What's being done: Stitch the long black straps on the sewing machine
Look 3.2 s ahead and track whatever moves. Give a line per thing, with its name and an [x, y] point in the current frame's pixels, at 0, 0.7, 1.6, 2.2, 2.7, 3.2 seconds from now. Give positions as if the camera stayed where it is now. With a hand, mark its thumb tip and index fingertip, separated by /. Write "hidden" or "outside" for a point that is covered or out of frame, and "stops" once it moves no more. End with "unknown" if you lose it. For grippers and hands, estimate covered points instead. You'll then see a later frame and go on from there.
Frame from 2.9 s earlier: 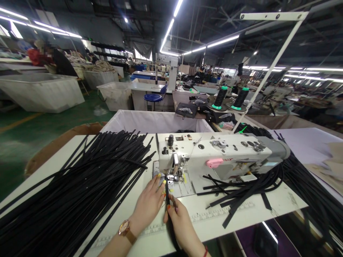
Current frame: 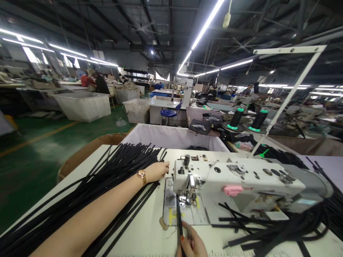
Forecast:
long black strap: hidden [180, 217] [173, 196] [178, 205] [180, 208] [181, 242]
small thread snips: hidden hidden [167, 201] [166, 199] [167, 216] outside

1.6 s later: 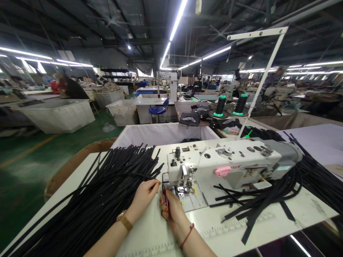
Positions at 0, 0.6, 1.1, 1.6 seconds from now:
long black strap: [170, 188] [177, 195] [178, 197] [179, 226]
small thread snips: [165, 194] [164, 192] [166, 207] [177, 248]
left hand: [158, 183]/[161, 186] [159, 183]/[161, 187] [151, 191]/[156, 186] [159, 246]/[162, 216]
right hand: [168, 186]/[163, 193] [166, 184]/[163, 191] [171, 202]/[166, 209] outside/[176, 246]

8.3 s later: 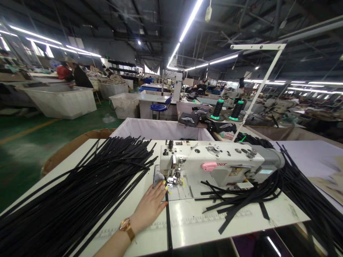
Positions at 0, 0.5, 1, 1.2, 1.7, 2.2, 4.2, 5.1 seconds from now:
long black strap: [168, 218] [168, 217] [168, 215] [167, 208] [166, 194] hidden [163, 180] [163, 180]
small thread snips: hidden hidden [186, 236] [182, 216] stops
left hand: [166, 203]/[168, 188] [165, 203]/[168, 189] [166, 203]/[168, 189] [166, 202]/[168, 188] [165, 202]/[168, 188] [165, 202]/[168, 188] [158, 180]/[162, 180] [156, 183]/[162, 181]

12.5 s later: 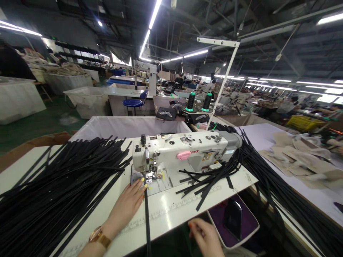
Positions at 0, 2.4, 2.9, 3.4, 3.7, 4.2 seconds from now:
long black strap: [147, 218] [146, 214] [145, 196] [144, 194] stops

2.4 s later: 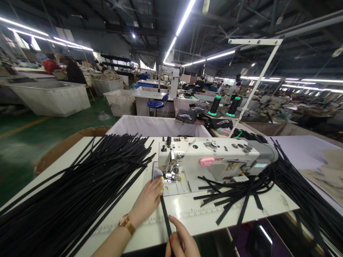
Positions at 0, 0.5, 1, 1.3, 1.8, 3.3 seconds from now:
long black strap: [166, 214] [165, 196] [164, 193] [164, 194] [165, 192] [166, 199]
left hand: [159, 193]/[166, 184] [159, 193]/[165, 186] [160, 192]/[165, 184] [160, 192]/[166, 184] [160, 192]/[166, 184] [156, 164]/[157, 166]
right hand: [173, 234]/[168, 217] [168, 197]/[163, 196] [166, 195]/[163, 198] [167, 195]/[164, 198] [167, 196]/[164, 197] [172, 230]/[170, 230]

